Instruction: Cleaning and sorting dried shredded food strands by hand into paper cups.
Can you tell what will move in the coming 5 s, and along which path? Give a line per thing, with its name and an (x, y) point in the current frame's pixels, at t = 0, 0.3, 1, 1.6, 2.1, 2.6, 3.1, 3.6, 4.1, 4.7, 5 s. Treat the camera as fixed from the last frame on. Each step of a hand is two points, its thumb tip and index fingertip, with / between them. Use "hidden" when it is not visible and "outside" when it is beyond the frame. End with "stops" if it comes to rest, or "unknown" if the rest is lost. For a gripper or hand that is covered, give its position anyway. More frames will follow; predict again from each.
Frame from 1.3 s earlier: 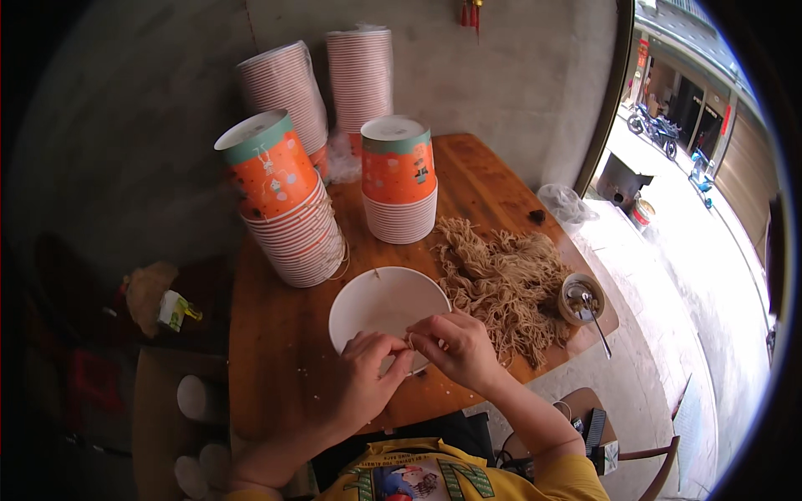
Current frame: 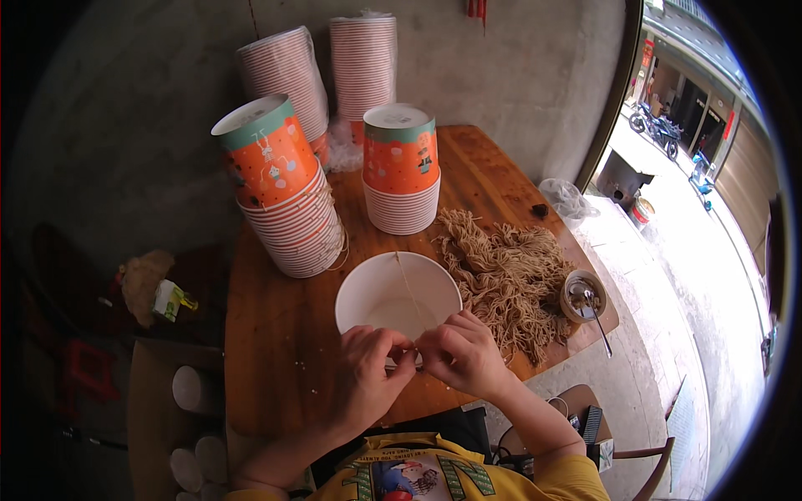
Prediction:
orange paper tub with white interior: (399, 304) (403, 302) (404, 304) (403, 303) (398, 306) (396, 308) (311, 298) (237, 110) (262, 147) stops
short piece of tan twine: (416, 347) (416, 346) (414, 339) (418, 336) (414, 325) (443, 307) (379, 278) hidden hidden hidden hidden
left hand: (409, 354)/(403, 348) (408, 355)/(401, 350) (410, 352)/(403, 346) (405, 353)/(402, 346) (411, 358)/(410, 354) (391, 361)/(390, 359) (264, 219)/(269, 215) (191, 122)/(185, 99) (218, 158)/(208, 146) (455, 464)/(564, 397) unknown
right hand: (429, 352)/(426, 345) (425, 353)/(420, 338) (430, 351)/(423, 341) (435, 338)/(428, 329) (433, 333)/(421, 324) (465, 313)/(458, 301) (373, 374)/(373, 302) (274, 79)/(284, 74) (297, 167)/(304, 148) outside unknown

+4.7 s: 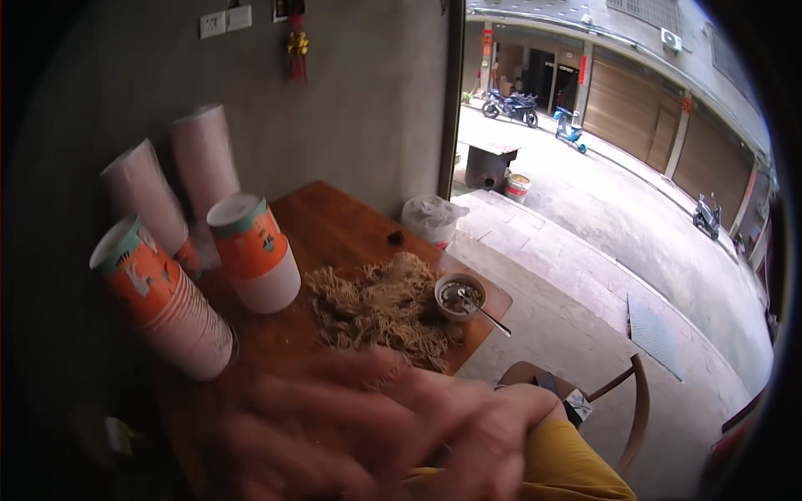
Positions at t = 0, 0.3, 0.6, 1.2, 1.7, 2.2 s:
metal spoon: (486, 314) (486, 314) (486, 314) (485, 300) (494, 291) (496, 290)
right hand: (538, 492)/outside (682, 484)/outside (603, 500)/outside (506, 323)/(501, 307) (508, 306)/(506, 298) (523, 283)/(512, 291)

